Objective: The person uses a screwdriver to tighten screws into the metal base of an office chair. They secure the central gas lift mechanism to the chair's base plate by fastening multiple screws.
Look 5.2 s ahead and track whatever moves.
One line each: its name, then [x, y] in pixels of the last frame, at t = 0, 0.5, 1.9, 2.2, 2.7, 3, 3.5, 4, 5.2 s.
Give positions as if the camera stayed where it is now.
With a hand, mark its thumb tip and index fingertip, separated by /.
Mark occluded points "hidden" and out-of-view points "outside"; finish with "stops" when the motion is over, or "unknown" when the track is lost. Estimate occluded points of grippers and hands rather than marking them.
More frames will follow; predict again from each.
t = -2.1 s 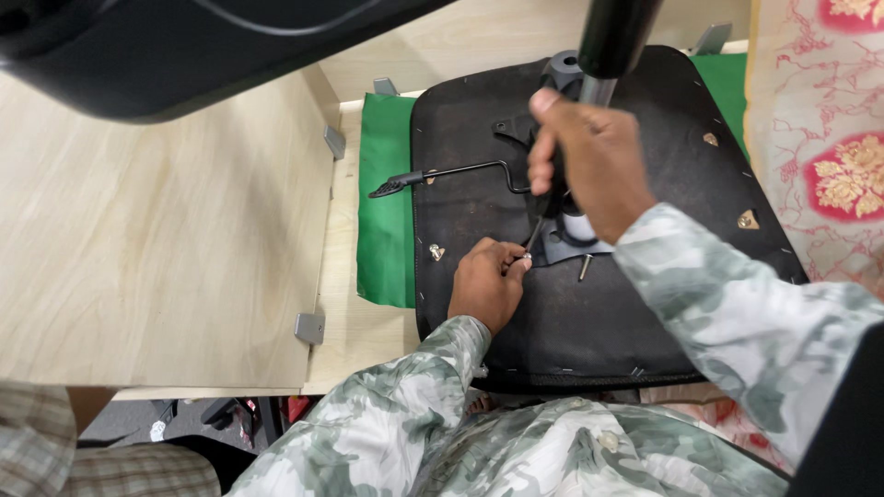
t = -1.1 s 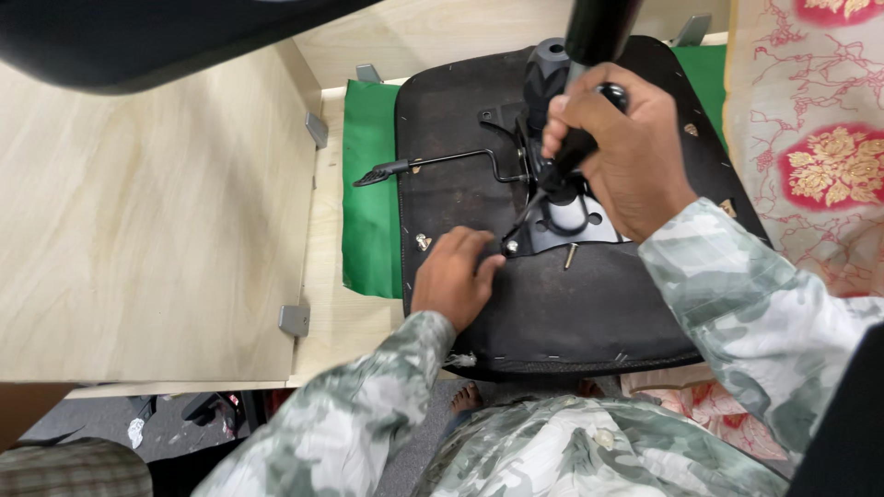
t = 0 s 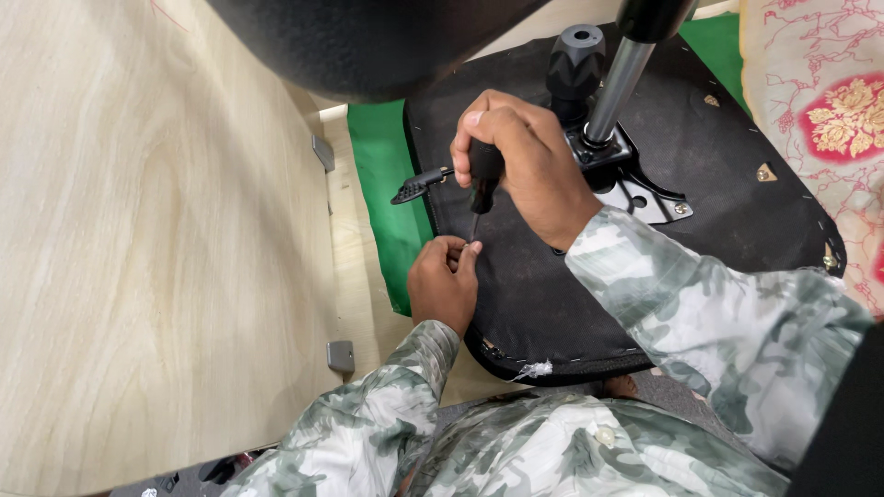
black-handled screwdriver: [483, 182] [614, 193] [628, 203] stops
right hand: [476, 111]/[465, 147] [538, 211]/[567, 209] [546, 227]/[568, 225] stops

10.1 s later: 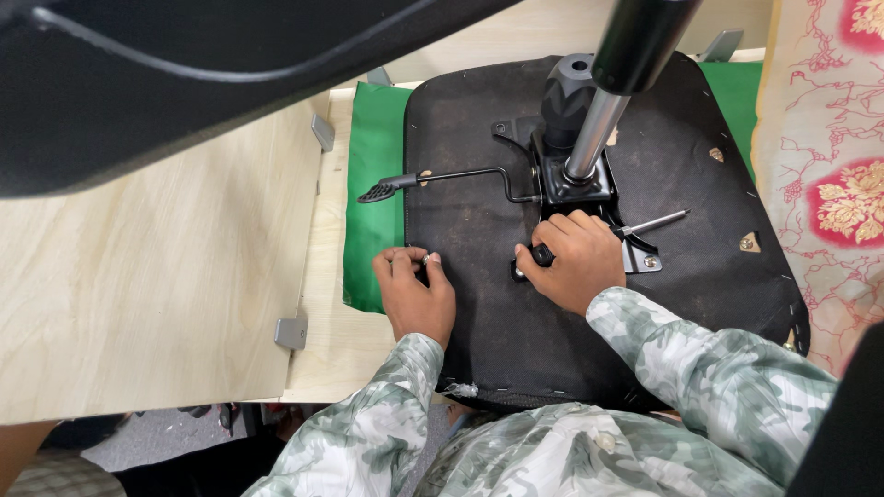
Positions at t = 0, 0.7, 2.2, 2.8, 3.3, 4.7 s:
right hand: [519, 248]/[541, 249] [519, 248]/[541, 249] [518, 245]/[538, 248] [522, 239]/[539, 244] [536, 272]/[558, 260] [535, 273]/[554, 257]

